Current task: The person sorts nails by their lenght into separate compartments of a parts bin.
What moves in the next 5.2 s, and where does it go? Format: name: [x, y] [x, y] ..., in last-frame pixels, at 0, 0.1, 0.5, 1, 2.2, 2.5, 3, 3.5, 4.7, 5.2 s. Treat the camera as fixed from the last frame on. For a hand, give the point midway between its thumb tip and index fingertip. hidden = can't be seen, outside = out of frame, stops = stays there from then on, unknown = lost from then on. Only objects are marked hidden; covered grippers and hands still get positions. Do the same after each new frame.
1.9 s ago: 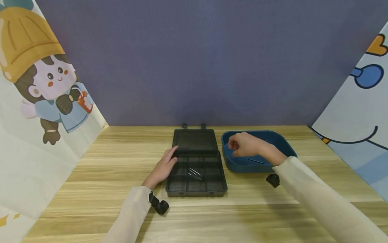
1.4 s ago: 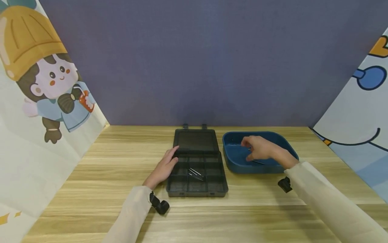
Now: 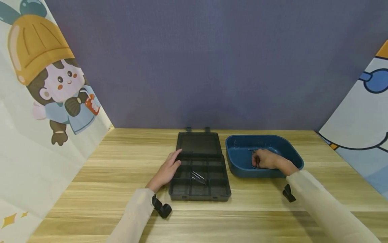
long silver nail: hidden hidden hidden hidden [255, 154] [255, 153] [249, 152] [236, 154] [208, 162] [200, 165]
right hand: [259, 168] [259, 168] [258, 168] [259, 168] [261, 156] [260, 154] [254, 154] [240, 157] [212, 164] [203, 167]

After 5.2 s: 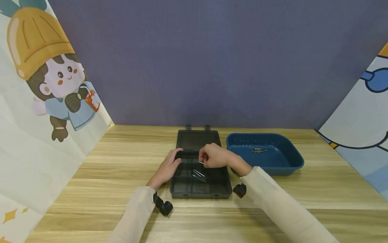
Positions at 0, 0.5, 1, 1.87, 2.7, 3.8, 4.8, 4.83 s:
long silver nail: [201, 163] [198, 166] [196, 168] [199, 172] stops
right hand: [204, 165] [201, 168] [199, 169] [200, 169] [213, 162] [237, 157] [254, 160] [255, 160]

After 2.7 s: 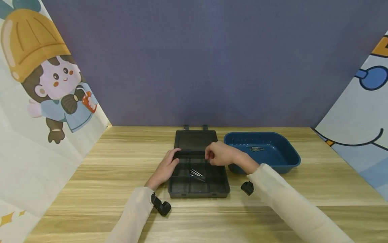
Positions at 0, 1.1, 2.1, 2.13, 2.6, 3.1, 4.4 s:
right hand: [210, 161] [234, 156] [251, 159] [252, 159] [256, 157] [258, 151] [259, 152]

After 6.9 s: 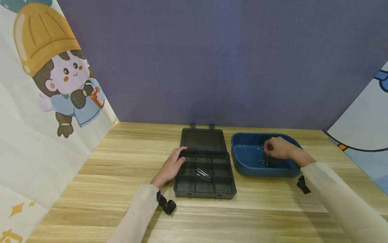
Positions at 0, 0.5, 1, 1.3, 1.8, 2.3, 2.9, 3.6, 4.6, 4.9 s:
long silver nail: [261, 150] [264, 150] [260, 149] [256, 149] [245, 150] [235, 153] [221, 157] [206, 163] [203, 171] [203, 171]
right hand: [269, 154] [271, 153] [267, 152] [263, 152] [252, 153] [241, 155] [227, 160] [212, 166] [205, 168] [205, 169]

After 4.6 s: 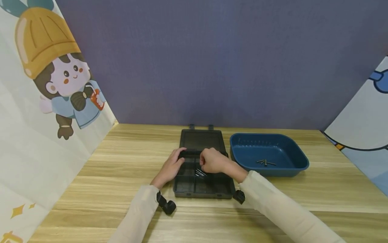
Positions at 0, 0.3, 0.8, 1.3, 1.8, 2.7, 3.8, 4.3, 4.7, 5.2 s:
right hand: [204, 169] [204, 169] [212, 162] [237, 156] [254, 158] unknown

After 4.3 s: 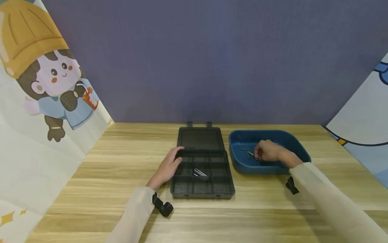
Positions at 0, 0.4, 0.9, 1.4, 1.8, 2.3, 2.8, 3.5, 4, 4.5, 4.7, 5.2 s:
short silver nail: hidden hidden [254, 153] [255, 151] [249, 150] [235, 157] [217, 171] [200, 184] [199, 193] stops
right hand: [262, 160] [258, 154] [260, 156] [260, 152] [252, 152] [237, 159] [220, 172] [203, 185] [206, 181] [223, 167] [229, 162] [241, 154]

